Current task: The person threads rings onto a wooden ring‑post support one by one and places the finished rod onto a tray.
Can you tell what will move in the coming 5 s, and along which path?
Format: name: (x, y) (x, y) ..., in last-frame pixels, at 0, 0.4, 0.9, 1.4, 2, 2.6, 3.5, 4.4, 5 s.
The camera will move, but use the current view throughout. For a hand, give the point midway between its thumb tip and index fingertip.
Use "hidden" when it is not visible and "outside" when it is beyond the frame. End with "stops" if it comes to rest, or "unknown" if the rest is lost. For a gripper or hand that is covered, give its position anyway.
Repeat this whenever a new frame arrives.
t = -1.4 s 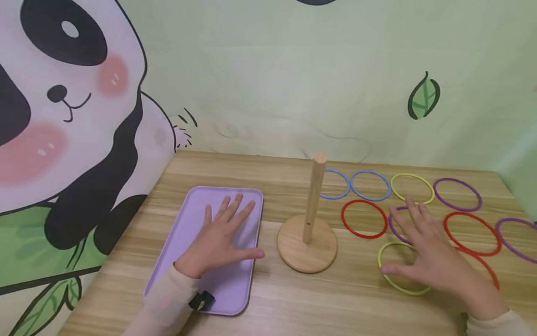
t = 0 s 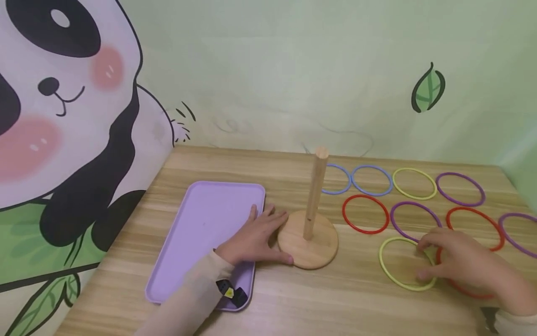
yellow-green plastic ring: (408, 264) (407, 264) (394, 256) (392, 259) (387, 256) (388, 247) (394, 219) (396, 185) (392, 163)
right hand: (400, 258) (412, 268) (399, 267) (397, 273) (394, 267) (391, 260) (402, 238) (408, 207) (404, 187)

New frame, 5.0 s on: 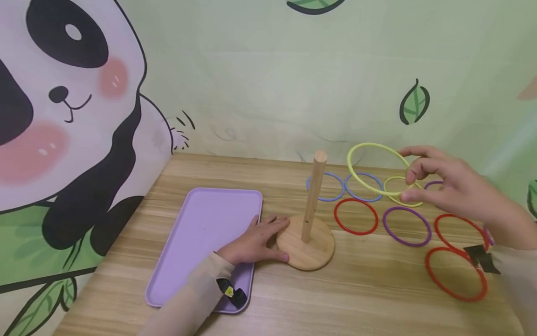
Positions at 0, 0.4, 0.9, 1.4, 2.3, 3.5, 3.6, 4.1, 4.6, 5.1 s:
yellow-green plastic ring: (381, 169) (378, 154) (365, 145) (348, 144) (322, 162) (317, 184) (317, 185) (318, 197) (317, 203) (313, 209)
right hand: (393, 192) (391, 179) (382, 170) (367, 170) (342, 182) (335, 201) (335, 203) (333, 212) (331, 219) (326, 223)

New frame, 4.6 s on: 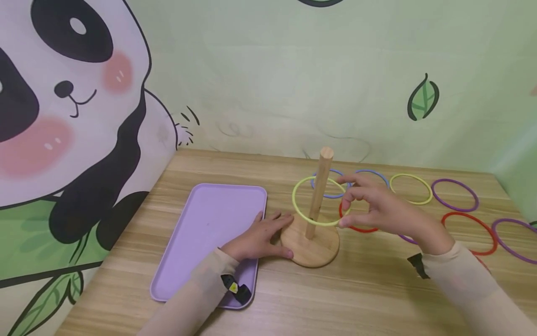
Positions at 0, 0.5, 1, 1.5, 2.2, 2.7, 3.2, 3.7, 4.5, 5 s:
yellow-green plastic ring: (321, 201) (318, 206) (316, 215) (315, 221) (315, 230) (313, 233) stops
right hand: (335, 217) (331, 221) (328, 227) (327, 231) (326, 239) (322, 243) (320, 245) (327, 236) (361, 235) (359, 230)

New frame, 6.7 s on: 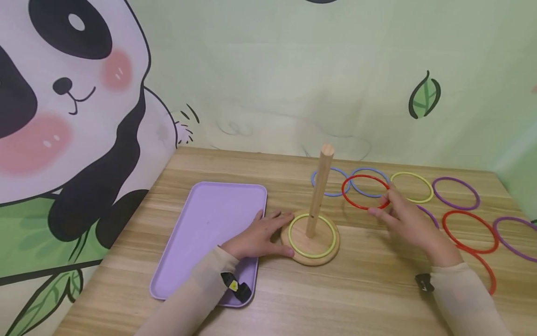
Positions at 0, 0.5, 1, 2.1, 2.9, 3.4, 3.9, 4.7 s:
red plastic ring: (366, 192) (364, 189) (367, 185) (377, 176) (382, 154) (374, 139) (356, 141) (334, 164)
right hand: (364, 206) (363, 205) (366, 201) (378, 197) (385, 178) (380, 163) (364, 165) (344, 185)

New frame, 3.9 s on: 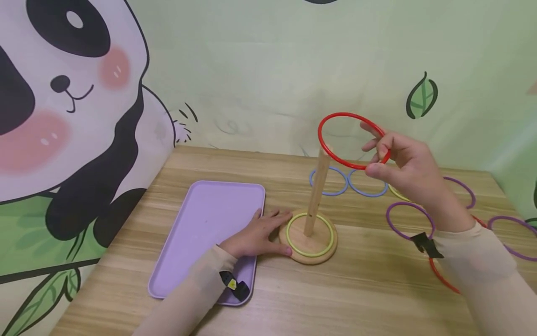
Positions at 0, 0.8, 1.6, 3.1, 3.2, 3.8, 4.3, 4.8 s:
red plastic ring: (354, 141) (333, 163) (324, 180) (319, 207) (318, 209) (316, 226) (312, 226) (311, 231)
right hand: (362, 164) (342, 185) (333, 203) (324, 226) (322, 229) (321, 238) (318, 240) (316, 244)

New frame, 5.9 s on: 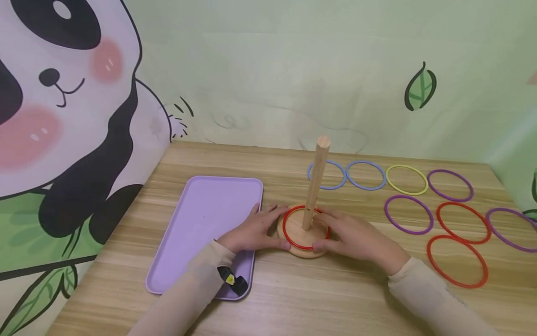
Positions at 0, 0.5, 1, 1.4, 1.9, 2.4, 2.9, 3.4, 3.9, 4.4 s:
blue plastic ring: (327, 175) (327, 175) (326, 179) (329, 188) (330, 183) (335, 178) (346, 167) (354, 150) (360, 141) (363, 125)
right hand: (307, 223) (333, 186) (324, 190) (330, 200) (329, 194) (331, 187) (343, 175) (353, 164) (359, 159) (364, 145)

